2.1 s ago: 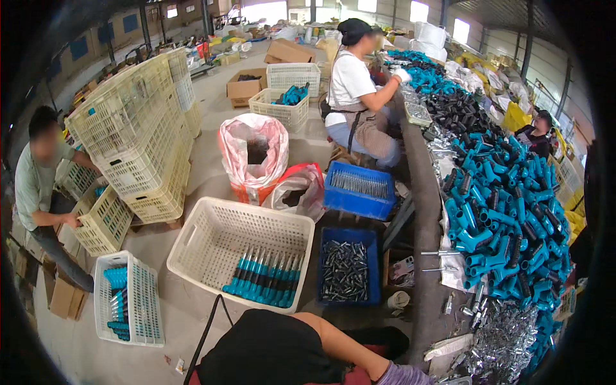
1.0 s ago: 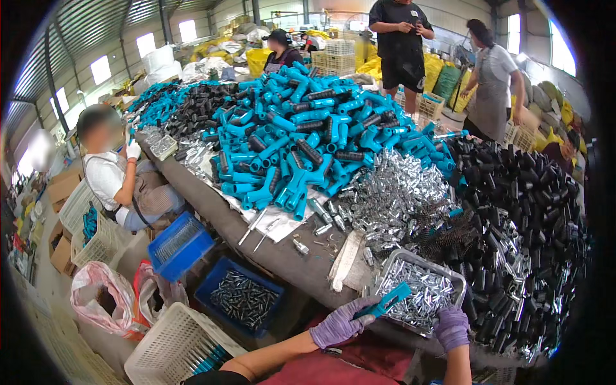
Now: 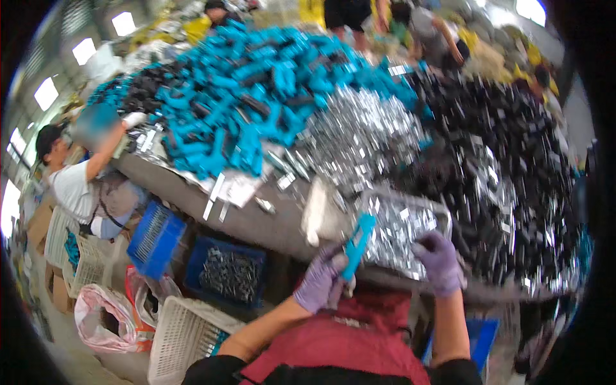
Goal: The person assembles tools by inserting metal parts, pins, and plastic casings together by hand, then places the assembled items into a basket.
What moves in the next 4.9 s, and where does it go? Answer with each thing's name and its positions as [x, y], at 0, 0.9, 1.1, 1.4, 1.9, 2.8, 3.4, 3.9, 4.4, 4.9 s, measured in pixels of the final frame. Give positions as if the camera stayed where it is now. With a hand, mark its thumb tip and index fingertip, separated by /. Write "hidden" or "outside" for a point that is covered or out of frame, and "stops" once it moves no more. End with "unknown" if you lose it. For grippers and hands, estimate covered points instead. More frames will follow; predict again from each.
teal barrel casing with metal tube: [357, 247] [379, 271] [369, 267] [367, 271] [372, 267] [336, 279] [338, 219] [341, 219] [336, 218] [321, 223]
black plastic sleeve: hidden hidden hidden hidden [436, 197] [353, 259] [350, 210] [355, 211] [351, 210] [331, 213]
dark coil spring: hidden hidden hidden hidden hidden hidden hidden [373, 195] [355, 201] [341, 205]
left hand: [345, 259]/[352, 247] [358, 285]/[370, 261] [355, 279]/[368, 260] [352, 281]/[364, 265] [356, 268]/[371, 266] [335, 274]/[350, 262] [339, 234]/[332, 208] [341, 234]/[337, 207] [341, 234]/[334, 205] [329, 236]/[322, 216]
right hand: [414, 247]/[417, 243] [391, 266]/[385, 249] [459, 182]/[459, 171] [469, 166]/[469, 149] [438, 215]/[452, 194] [347, 253]/[363, 247] [394, 160]/[409, 160] [388, 190]/[383, 187] [361, 204]/[361, 191] [256, 109]/[261, 90]

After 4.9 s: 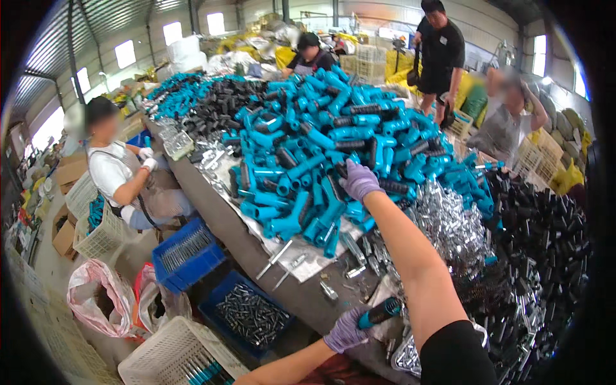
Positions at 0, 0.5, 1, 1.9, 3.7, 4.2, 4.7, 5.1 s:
teal barrel casing with metal tube: [371, 318] [382, 324] [374, 318] [403, 329] [348, 379] outside [359, 368] [348, 303]
black plastic sleeve: [383, 311] [400, 320] [392, 315] [423, 329] [367, 373] outside [372, 374] [335, 334]
teal pistol-grip handle: hidden [482, 281] [465, 333] [461, 327] [408, 358] outside outside [320, 368]
dark coil spring: [396, 306] [414, 315] [406, 314] hidden hidden hidden hidden hidden
left hand: [374, 333]/[373, 311] [385, 336]/[383, 316] [380, 331]/[377, 312] [394, 340]/[398, 323] outside/[366, 360] outside [354, 367]/[373, 349] [346, 317]/[350, 315]
right hand: [340, 180]/[349, 160] [474, 298]/[485, 262] [463, 351]/[478, 321] [456, 334]/[459, 316] [443, 350]/[427, 346] [459, 364]/[449, 350] outside/[415, 382] outside/[344, 373]

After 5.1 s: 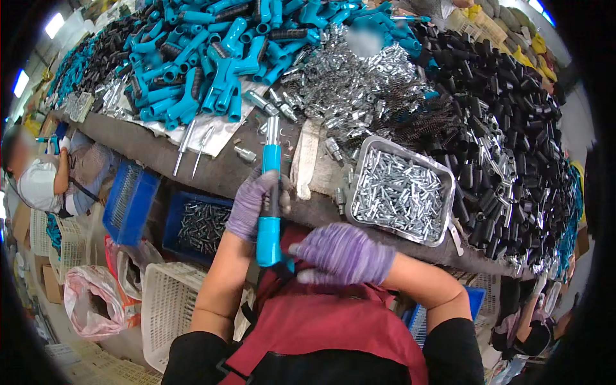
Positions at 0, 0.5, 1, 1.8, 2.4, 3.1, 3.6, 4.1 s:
teal barrel casing with metal tube: [271, 159] [288, 192] [322, 203] [347, 216] [348, 221] [249, 285] [249, 252] [286, 233]
teal pistol-grip handle: [271, 247] [278, 234] hidden hidden [289, 227] [220, 307] [225, 291] [262, 274]
silver metal nozzle fitting: hidden hidden [346, 179] [382, 189] [374, 200] [283, 266] hidden hidden
left hand: [272, 175]/[282, 174] [300, 210]/[294, 197] [329, 216]/[328, 196] [361, 226]/[352, 210] [355, 233]/[353, 213] [255, 291]/[272, 285] [251, 261]/[264, 253] [288, 231]/[295, 224]
right hand: [304, 275]/[298, 246] [285, 112]/[289, 110] [360, 180]/[347, 165] [375, 204]/[377, 185] [370, 211]/[371, 198] [268, 276]/[273, 264] [280, 89]/[282, 86] [302, 202]/[294, 181]

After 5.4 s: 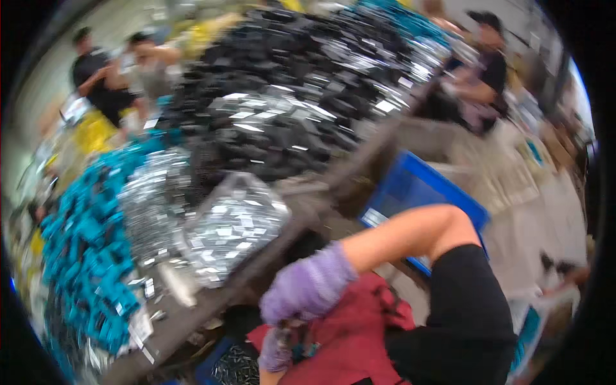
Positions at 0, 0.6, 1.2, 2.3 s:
teal barrel casing with metal tube: [283, 337] [290, 339] [323, 321] [324, 323]
teal pistol-grip handle: [308, 348] [317, 349] hidden [284, 351]
left hand: [283, 327]/[295, 323] [290, 328]/[295, 324] [333, 330]/[331, 316] [334, 329]/[334, 311]
right hand: [295, 331]/[279, 326] [317, 330]/[305, 305] [329, 314]/[318, 300] [328, 320]/[317, 306]

